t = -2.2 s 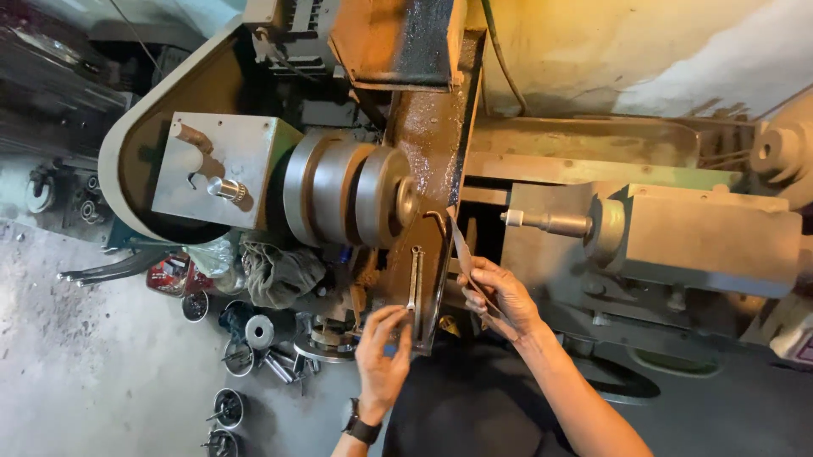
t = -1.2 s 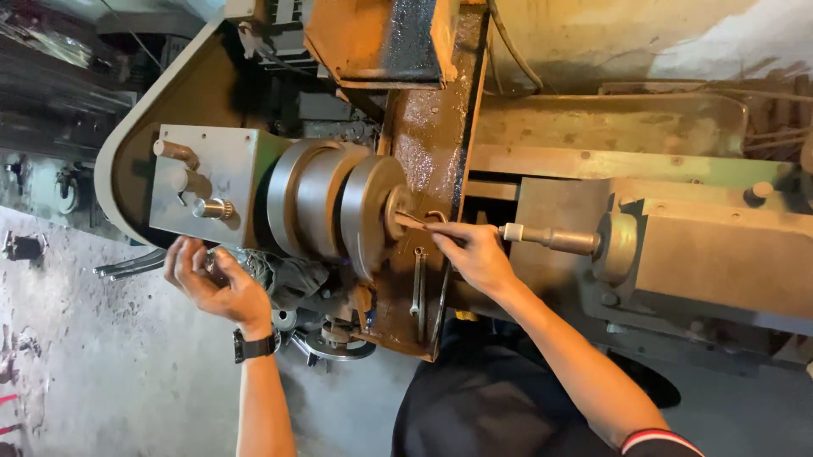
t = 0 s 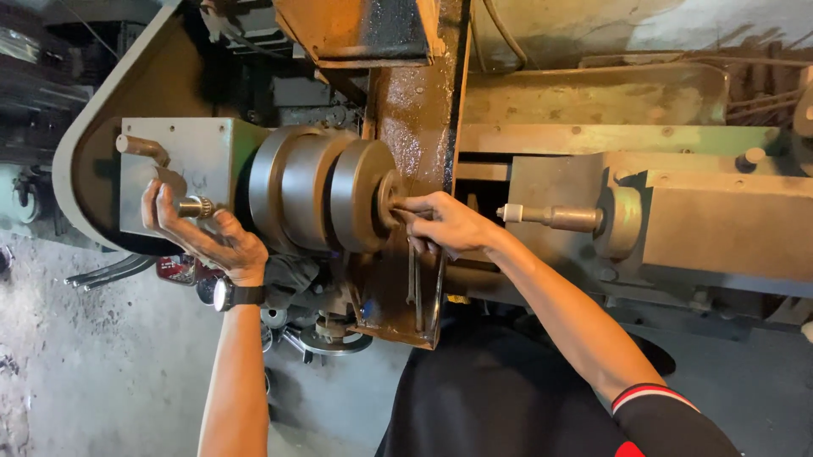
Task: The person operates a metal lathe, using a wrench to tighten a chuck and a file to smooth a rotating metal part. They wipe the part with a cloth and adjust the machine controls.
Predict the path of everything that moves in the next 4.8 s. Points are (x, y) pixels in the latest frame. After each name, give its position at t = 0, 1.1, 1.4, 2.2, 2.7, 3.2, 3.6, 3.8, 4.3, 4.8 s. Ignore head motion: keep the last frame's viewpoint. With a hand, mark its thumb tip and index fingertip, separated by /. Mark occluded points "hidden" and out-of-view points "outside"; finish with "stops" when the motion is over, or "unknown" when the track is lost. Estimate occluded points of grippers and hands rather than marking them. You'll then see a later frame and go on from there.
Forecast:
left hand: (219, 211)/(167, 185) (220, 203)/(171, 182) (221, 204)/(171, 182) (226, 196)/(173, 179) (225, 201)/(170, 185) (225, 200)/(172, 181) (225, 202)/(172, 183) (224, 200)/(172, 182) (225, 193)/(173, 179) (221, 224)/(171, 215)
right hand: (413, 229)/(381, 204) (412, 223)/(386, 199) (411, 223)/(386, 204) (411, 226)/(385, 205) (412, 227)/(386, 201) (410, 225)/(387, 198) (414, 226)/(388, 202) (411, 227)/(387, 205) (408, 223)/(387, 211) (420, 244)/(417, 237)

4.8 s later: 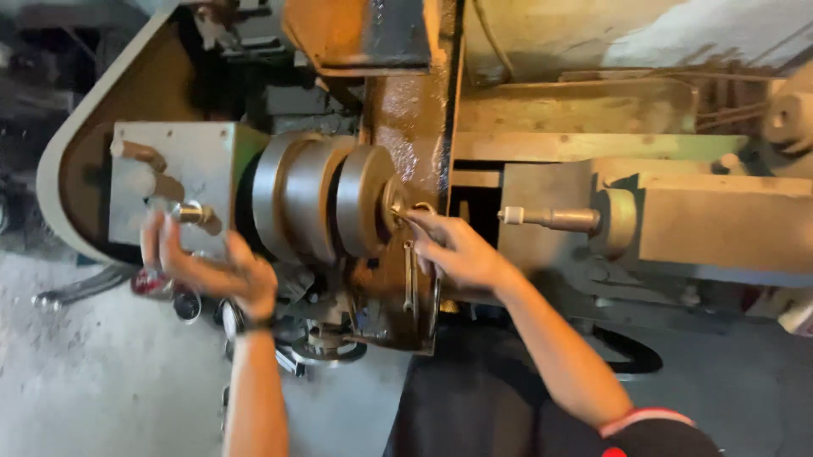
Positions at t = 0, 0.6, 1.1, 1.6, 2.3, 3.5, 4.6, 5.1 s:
flat metal file: (410, 222) (777, 318) (742, 304) hidden hidden hidden hidden hidden
grey-brown cloth rag: (295, 282) (295, 282) (295, 282) (295, 282) (161, 411) (453, 254) (444, 242) (448, 272)
round lathe chuck: (325, 199) (325, 199) (325, 199) (325, 199) (325, 199) (325, 199) (339, 204) (328, 235)
left hand: (224, 230)/(172, 221) (544, 353)/(551, 325) (502, 330)/(504, 306) (326, 342)/(313, 339) outside (424, 358)/(418, 329) (294, 178)/(276, 166) (373, 344)/(370, 326)
right hand: (415, 252)/(411, 245) (782, 343)/(797, 339) (736, 312)/(742, 312) (538, 389)/(530, 384) (371, 424)/(360, 409) (434, 262)/(442, 209) (431, 232)/(415, 208) (442, 274)/(420, 243)

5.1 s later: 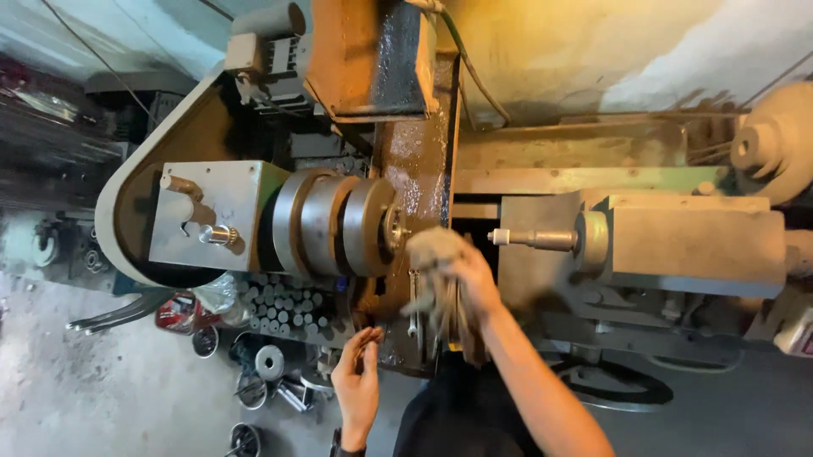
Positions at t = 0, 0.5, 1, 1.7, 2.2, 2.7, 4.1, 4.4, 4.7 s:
grey-brown cloth rag: (441, 279) outside (291, 412) (289, 363) (208, 370) (261, 328) stops
shiny steel cylindrical pin: (216, 235) (216, 235) (202, 232) (279, 359) (321, 351) (449, 344) (451, 244) (427, 221) (420, 217)
needle bearing ring: (230, 236) (230, 236) (230, 236) (230, 236) (230, 236) (230, 236) (441, 245) (414, 235) (406, 240)
round lathe chuck: (335, 225) (335, 225) (335, 225) (335, 225) (335, 225) (335, 225) (349, 215) stops
left hand: (369, 345)/(368, 329) (295, 454)/(304, 439) unknown
right hand: (433, 274)/(415, 247) outside/(226, 456) (187, 267)/(197, 230) (268, 372)/(274, 372) (328, 367)/(321, 344) (461, 341)/(446, 322) (449, 257)/(447, 240) (426, 235)/(429, 217) (419, 232)/(423, 210)

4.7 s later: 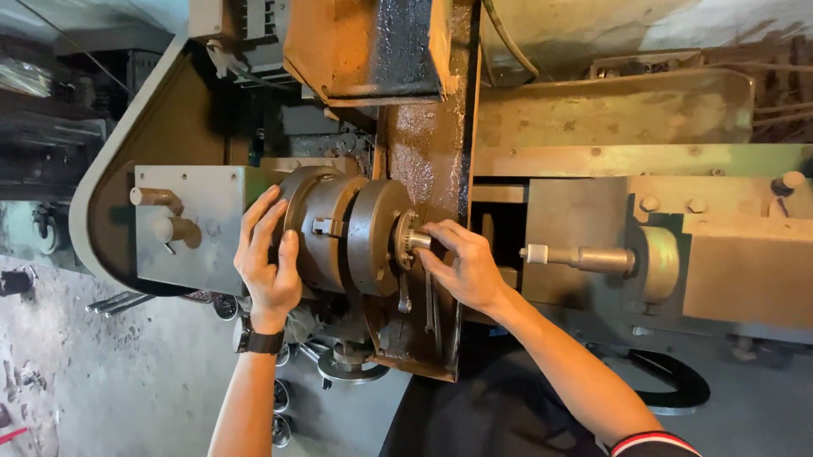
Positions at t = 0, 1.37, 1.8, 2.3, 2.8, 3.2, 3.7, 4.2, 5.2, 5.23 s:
shiny steel cylindrical pin: (420, 240) (418, 228) (420, 232) (413, 226) (413, 257) (413, 257) (413, 257) (413, 257) (442, 249) (442, 249)
round lathe chuck: (343, 234) (349, 222) (349, 217) (340, 215) (321, 262) (310, 281) (310, 294) (295, 302) (279, 324) (279, 324)
hooked metal bar: (456, 315) (456, 315) (456, 315) (456, 315) (456, 315) (456, 315) (470, 309) (411, 373) (394, 320) (387, 321)
left hand: (288, 229)/(283, 202) (294, 220)/(288, 192) (300, 223)/(290, 196) (293, 222)/(284, 194) (285, 237)/(260, 205) (289, 249)/(262, 216) (289, 256)/(261, 224) (294, 287)/(253, 258) (424, 244)/(430, 226) (424, 246)/(430, 227)
right hand: (421, 252)/(424, 226) (416, 245)/(420, 216) (437, 154)/(393, 173) (436, 150)/(386, 179) (442, 255)/(448, 238) (452, 377)/(471, 343) (470, 343)/(480, 338) (439, 424)/(425, 403) (390, 346)/(383, 322) (386, 344)/(379, 320)

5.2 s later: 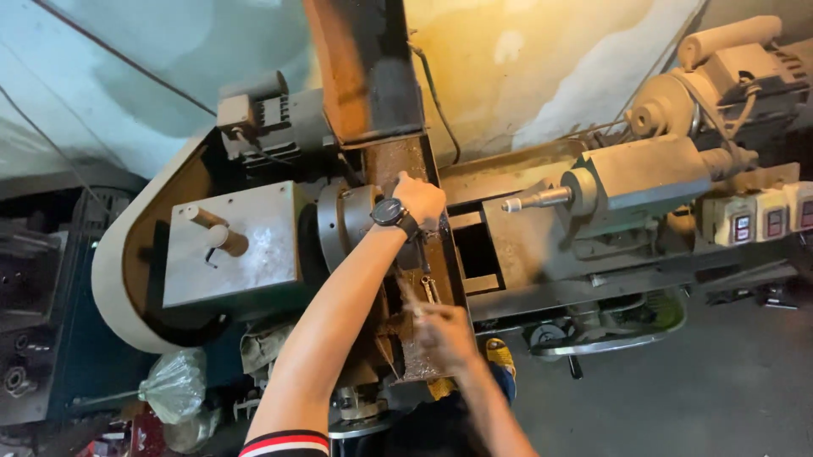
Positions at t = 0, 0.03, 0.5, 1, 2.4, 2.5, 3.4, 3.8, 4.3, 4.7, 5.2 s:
small steel wrench: (431, 292) (431, 292) (431, 292) (431, 292) (431, 292) (431, 292) (439, 332) (461, 335) (433, 262) (430, 265) (445, 280)
shiny steel cylindrical pin: (440, 221) (441, 221) (446, 223) (449, 223) (409, 353) (410, 365) (259, 290) (251, 289) stops
needle bearing ring: hidden hidden hidden hidden (422, 347) (422, 358) (271, 288) (261, 292) stops
round lathe chuck: (356, 226) (356, 226) (356, 226) (356, 226) (356, 226) (356, 226) (356, 226) (356, 226) (376, 253) (373, 255) (360, 259)
hooked metal bar: (410, 297) (404, 300) (402, 302) (467, 332) (450, 338) stops
left hand: (425, 225)/(426, 215) (425, 226)/(426, 215) (445, 222)/(428, 211) (453, 216)/(432, 212) (411, 359)/(402, 335) (413, 373)/(404, 347) (264, 293)/(249, 272) (332, 265)/(299, 232) (345, 235)/(317, 215) (340, 232)/(316, 219) (343, 282)/(308, 265)
right hand: (413, 319)/(399, 308) (408, 318)/(395, 308) (402, 322)/(390, 308) (462, 349)/(461, 333) (427, 351)/(417, 338) (428, 360)/(421, 353) (438, 314)/(440, 300) (460, 331)/(461, 322) (438, 282)/(438, 277) (440, 290)/(432, 255) (448, 300)/(443, 269)

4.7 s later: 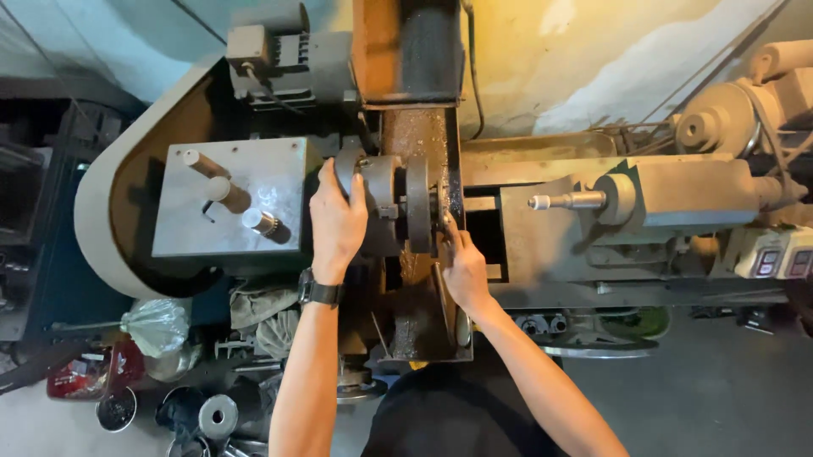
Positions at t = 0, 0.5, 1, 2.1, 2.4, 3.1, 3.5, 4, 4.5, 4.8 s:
small steel wrench: (445, 222) (458, 240) (443, 236) (445, 214) (454, 254) (449, 298) stops
round lathe chuck: (387, 203) (374, 206) (379, 211) (371, 201) (367, 199) (364, 199) (364, 197) (372, 193) stops
steel connecting rod: (436, 187) (436, 187) (436, 187) (434, 172) (434, 171) (439, 175) (441, 172) (455, 218) (439, 185) (447, 177)
left hand: (356, 173)/(331, 153) (353, 227)/(318, 203) (351, 178)/(328, 167) (439, 182)/(430, 166) (438, 178)/(430, 162) (436, 180)/(433, 169) (438, 177)/(435, 168) (443, 229)/(434, 211) (430, 195)/(432, 178) (439, 187)/(441, 170)
right hand: (449, 250)/(449, 213) (456, 261)/(457, 228) (440, 261)/(444, 228) (443, 256)/(450, 211) (444, 277)/(459, 246) (439, 200)/(437, 190) (426, 215)/(427, 212) (477, 235)/(464, 185) (474, 212)/(447, 236) (451, 218)/(442, 213)

